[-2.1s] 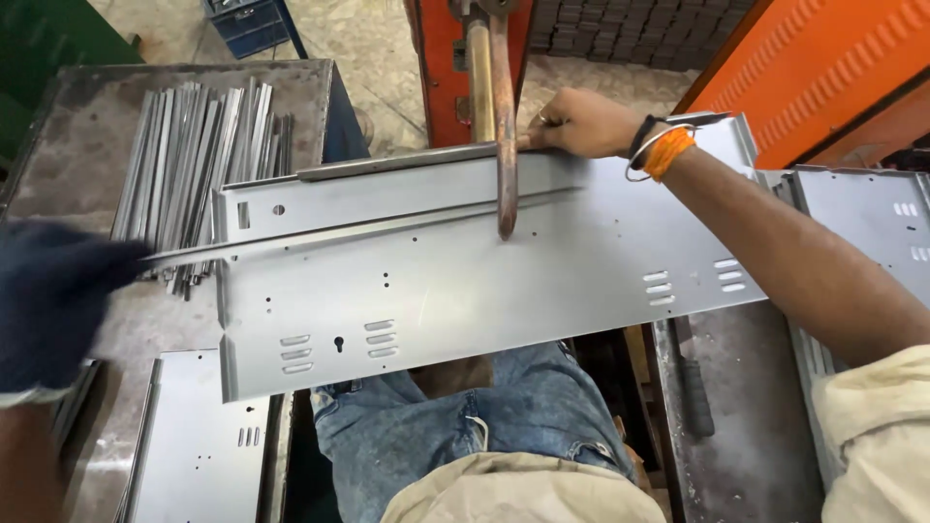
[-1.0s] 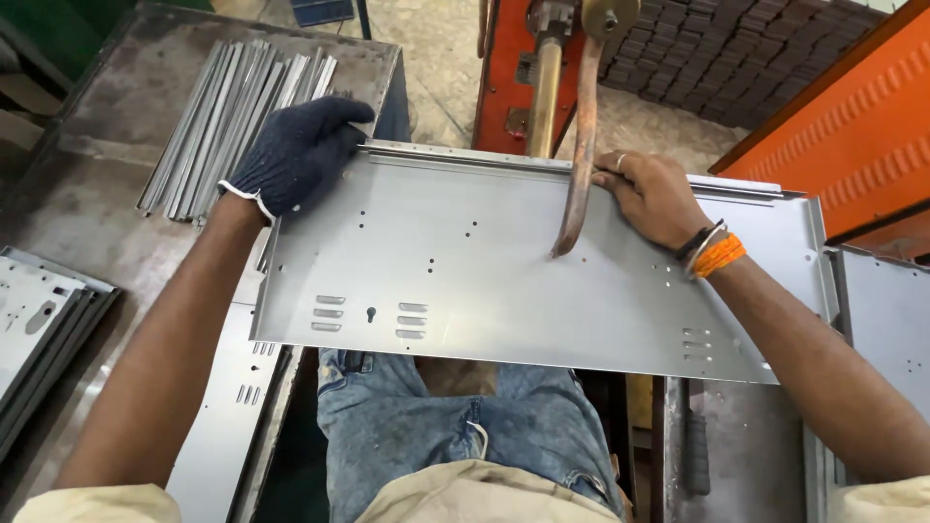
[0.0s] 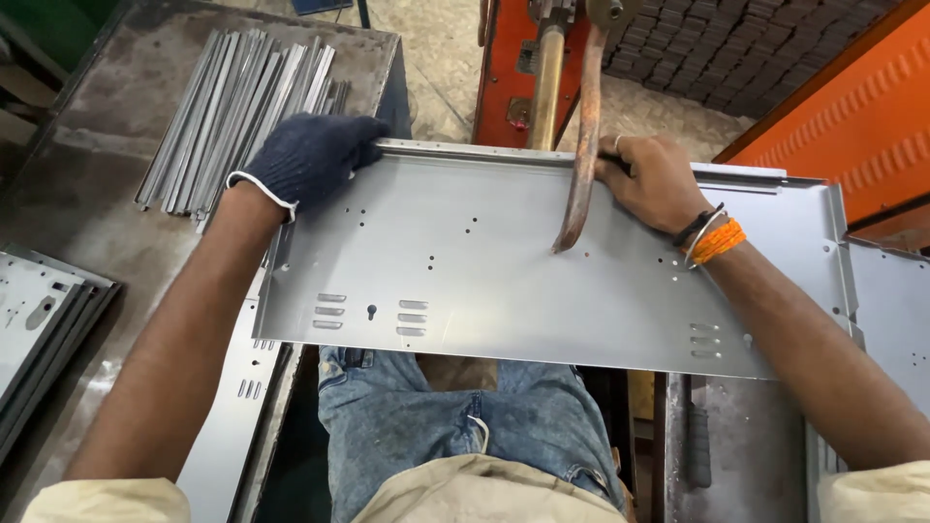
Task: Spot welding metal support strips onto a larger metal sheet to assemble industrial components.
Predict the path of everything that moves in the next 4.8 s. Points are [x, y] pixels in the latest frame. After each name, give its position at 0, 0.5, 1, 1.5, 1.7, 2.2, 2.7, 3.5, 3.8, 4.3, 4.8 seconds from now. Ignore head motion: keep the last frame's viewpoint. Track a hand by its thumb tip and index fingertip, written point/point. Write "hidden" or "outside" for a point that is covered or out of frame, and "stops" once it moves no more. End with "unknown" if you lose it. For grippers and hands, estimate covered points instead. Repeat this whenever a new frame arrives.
vented sheet metal panel: [549, 259] [545, 269] [562, 343] [603, 354] [645, 368] [676, 366] [733, 389] [487, 344] [451, 353] [447, 350] [349, 343]
thin metal spacer bar: [573, 164] [567, 173] [576, 241] [613, 250] [656, 265] [678, 264] [613, 256] [508, 242] [460, 245] [457, 244] [352, 232]
narrow metal support strip: [573, 157] [568, 164] [578, 231] [616, 240] [659, 256] [681, 254] [736, 277] [511, 234] [463, 236] [460, 235] [354, 226]
left hand: [361, 154]/[381, 129] [360, 155]/[371, 142] [370, 215]/[380, 199] [411, 229]/[416, 215] [460, 241]/[461, 230] [499, 233]/[508, 200] [533, 217]/[534, 166] [345, 220]/[329, 189] [520, 265]/[517, 241] [519, 254]/[507, 248] [421, 247]/[402, 242]
right hand: [599, 167]/[603, 161] [591, 171]/[614, 182] [594, 238]/[619, 245] [626, 246]/[664, 253] [670, 266]/[698, 265] [685, 263]/[715, 249] [739, 280]/[778, 280] [631, 263]/[652, 270] [591, 262]/[614, 265] [584, 263]/[612, 266] [624, 273]/[618, 258]

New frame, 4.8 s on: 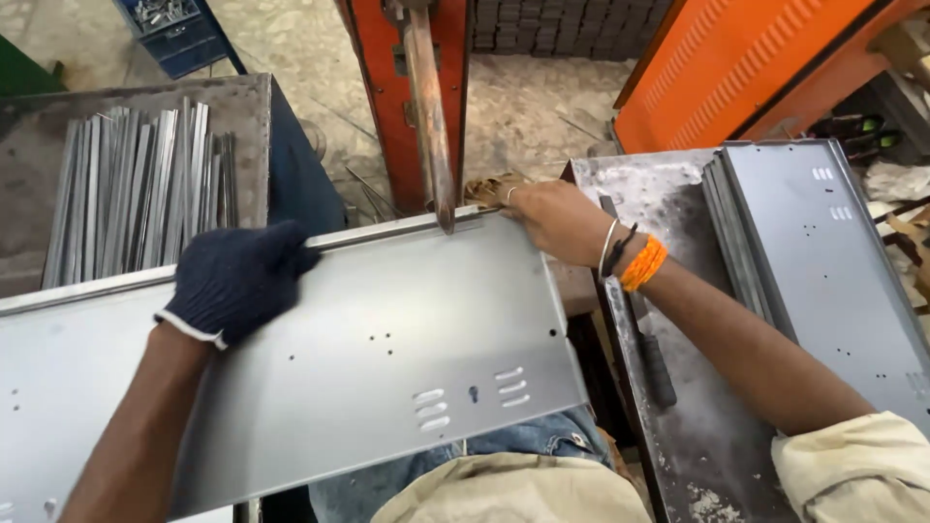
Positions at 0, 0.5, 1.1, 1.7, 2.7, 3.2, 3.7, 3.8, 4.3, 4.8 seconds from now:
vented sheet metal panel: [262, 372] [270, 384] [370, 409] [362, 418] [131, 456] stops
vented sheet metal panel: [825, 279] [825, 279] [825, 279] [825, 279] [825, 279] [825, 279] [856, 281] [864, 285] [740, 288] [475, 229]
thin metal spacer bar: [240, 264] [310, 296] [378, 326] [486, 299] [422, 357] [751, 352] [799, 315] [799, 292] [832, 254] [572, 210]
narrow metal support strip: [240, 257] [256, 273] [364, 320] [341, 334] hidden hidden hidden hidden hidden hidden
left hand: [318, 257]/[298, 258] [308, 276]/[295, 272] [412, 317]/[402, 310] [386, 340]/[378, 318] [311, 376]/[312, 358] [619, 350]/[627, 340] [648, 343]/[651, 341] [677, 339]/[678, 337] [645, 307]/[649, 264] [404, 317]/[395, 271]
right hand: [524, 218]/[515, 207] [526, 220]/[507, 216] [509, 316]/[507, 273] [492, 309]/[507, 296] [490, 366]/[494, 365] [714, 321]/[727, 314] [790, 297]/[798, 293] [780, 291]/[796, 288] [807, 262]/[799, 262] [563, 251]/[558, 254]

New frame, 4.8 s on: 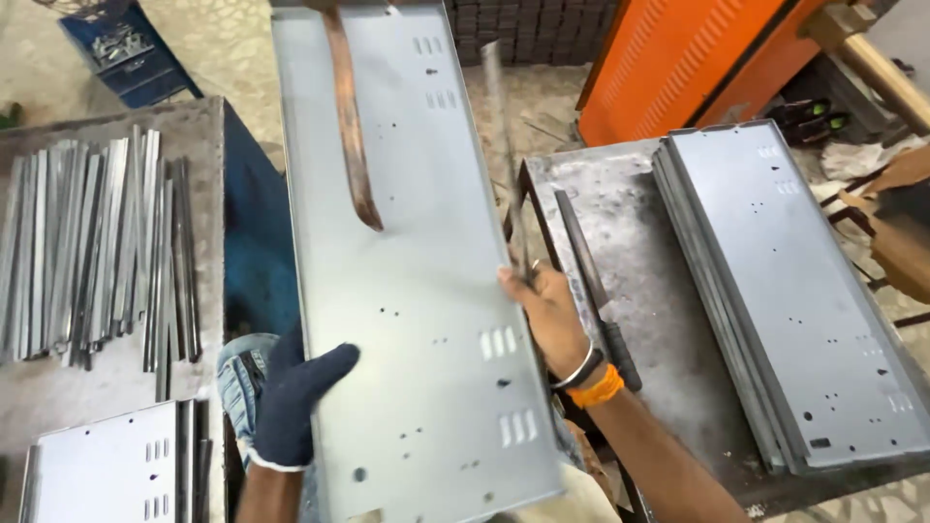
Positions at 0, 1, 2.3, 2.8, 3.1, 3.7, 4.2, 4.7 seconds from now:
vented sheet metal panel: [404, 261] [384, 269] [381, 261] [390, 257] [393, 255] [397, 262] [395, 257] [386, 252]
thin metal spacer bar: [516, 232] [412, 173] [426, 167] [429, 162] [402, 155] [399, 154] [402, 160] [381, 162]
narrow metal support strip: hidden hidden [212, 363] [183, 380] [238, 324] [394, 166] [399, 153] [378, 154]
left hand: [352, 351]/[345, 306] [249, 223]/[243, 189] [196, 340]/[185, 343] [155, 361]/[154, 356] unknown
right hand: [510, 272]/[508, 275] [396, 176]/[427, 141] [439, 174]/[451, 162] [433, 163]/[447, 152] [416, 153]/[424, 142] [411, 152]/[421, 147] [420, 161]/[422, 146] [419, 152]/[417, 142]

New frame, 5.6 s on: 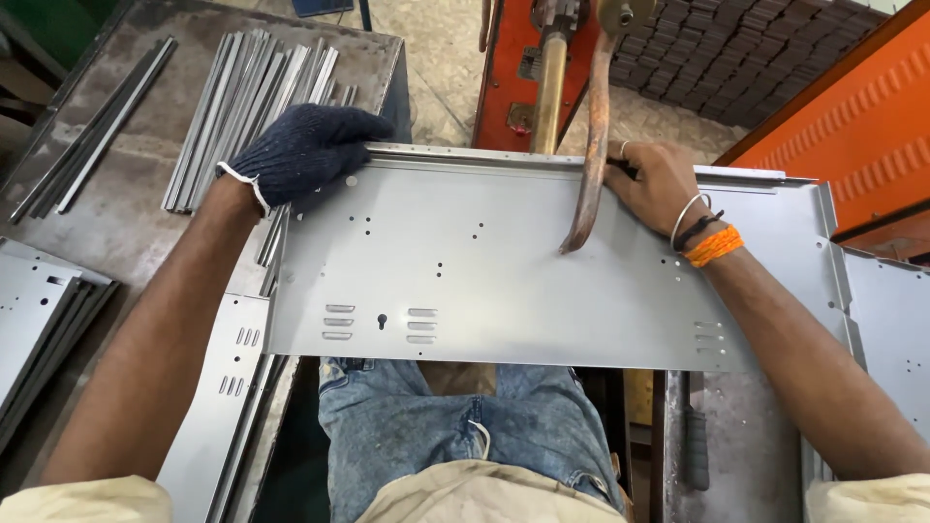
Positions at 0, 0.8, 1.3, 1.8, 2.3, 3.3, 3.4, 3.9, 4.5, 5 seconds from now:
vented sheet metal panel: [552, 261] [552, 264] [548, 268] [550, 318] [559, 347] [642, 369] [662, 368] [715, 378] [547, 350] [461, 341]
thin metal spacer bar: [570, 170] [570, 171] [577, 177] [581, 216] [586, 252] [676, 272] [669, 271] [634, 264] [593, 255] [497, 239]
narrow metal support strip: [570, 161] [570, 163] [578, 168] [583, 208] [588, 240] [679, 264] [692, 262] [732, 273] [595, 248] [500, 231]
left hand: [367, 156]/[386, 128] [371, 158]/[382, 134] [376, 156]/[390, 137] [382, 196]/[382, 184] [386, 229]/[383, 219] [494, 235]/[493, 217] [511, 226]/[515, 202] [510, 234]/[516, 230] [407, 227]/[387, 198] [313, 225]/[286, 211]
right hand: [603, 170]/[602, 157] [605, 172]/[603, 160] [597, 172]/[603, 163] [589, 208]/[622, 225] [597, 251]/[629, 261] [674, 274]/[698, 272] [687, 267]/[709, 264] [750, 259]/[758, 279] [626, 276]/[643, 254] [640, 255]/[662, 259]

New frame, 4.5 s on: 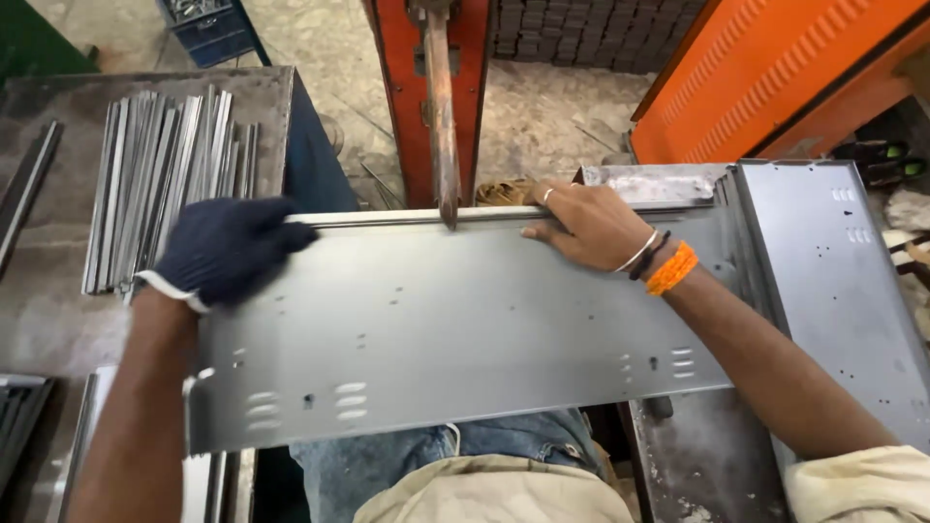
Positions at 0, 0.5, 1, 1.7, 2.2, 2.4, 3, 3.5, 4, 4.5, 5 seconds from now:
vented sheet metal panel: [477, 320] [417, 331] [383, 342] [352, 328] [312, 341] [324, 335] [427, 388] [451, 420] [363, 433] [180, 458] [155, 455]
thin metal spacer bar: [497, 219] [407, 227] [368, 234] [360, 227] [261, 242] [286, 257] [354, 297] [420, 325] [694, 310] [499, 346] [468, 380]
narrow metal support strip: [497, 212] [407, 218] [369, 226] [360, 218] [262, 234] [284, 246] [348, 291] [384, 327] [338, 341] hidden hidden
left hand: [310, 236]/[289, 213] [219, 257]/[192, 250] [425, 232]/[418, 220] [431, 230]/[403, 227] [355, 240]/[326, 238] [355, 253]/[324, 254] [409, 291]/[370, 296] [447, 353]/[430, 318] [383, 333]/[372, 322] [96, 467]/[89, 472] [367, 354]/[387, 359]
right hand: [531, 231]/[546, 208] [544, 209]/[568, 208] [519, 216]/[540, 218] [503, 217]/[509, 208] [524, 219]/[513, 204] [535, 225]/[520, 213] [537, 256]/[533, 235] [517, 322]/[518, 287] [710, 327]/[728, 319] [535, 368]/[538, 366] [511, 404]/[524, 401]

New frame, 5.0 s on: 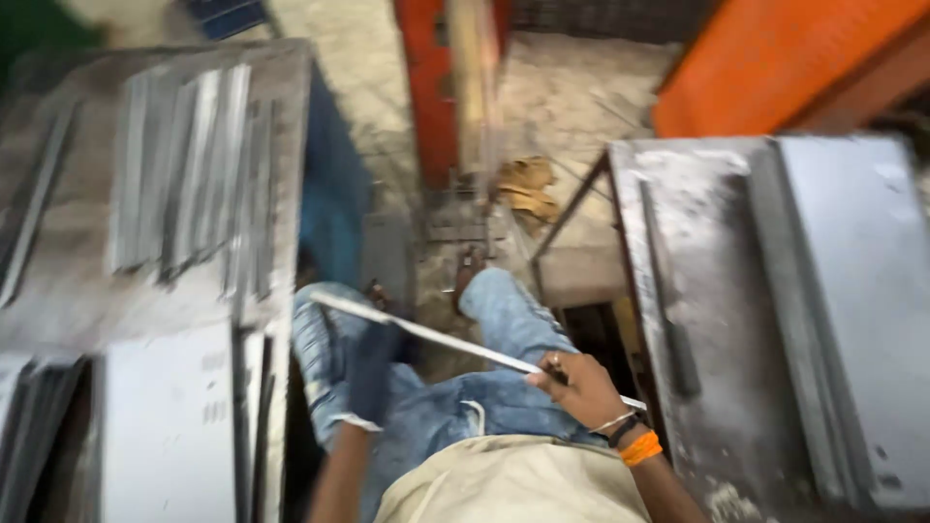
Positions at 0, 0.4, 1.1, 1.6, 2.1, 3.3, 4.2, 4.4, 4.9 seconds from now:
vented sheet metal panel: [869, 291] [869, 291] [894, 305] [901, 298] [865, 321] [508, 223] [515, 218] [509, 207] [493, 204]
thin metal spacer bar: [487, 353] [806, 363] [830, 337] [850, 335] [819, 293] [624, 189] [547, 119] [531, 107] [553, 121]
left hand: [385, 326]/[405, 332] [654, 363]/[660, 350] [749, 336]/[745, 340] [752, 337]/[749, 342] [799, 344]/[783, 331] [424, 266]/[421, 242] [360, 147]/[357, 103] [317, 105]/[321, 84] [257, 244]/[254, 246]
right hand: [530, 376]/[544, 374] [787, 349]/[791, 335] [785, 314]/[807, 315] [803, 319]/[832, 317] [803, 288]/[798, 296] [616, 223]/[609, 216] [530, 120]/[562, 94] [534, 111]/[561, 114] [558, 126]/[583, 139]

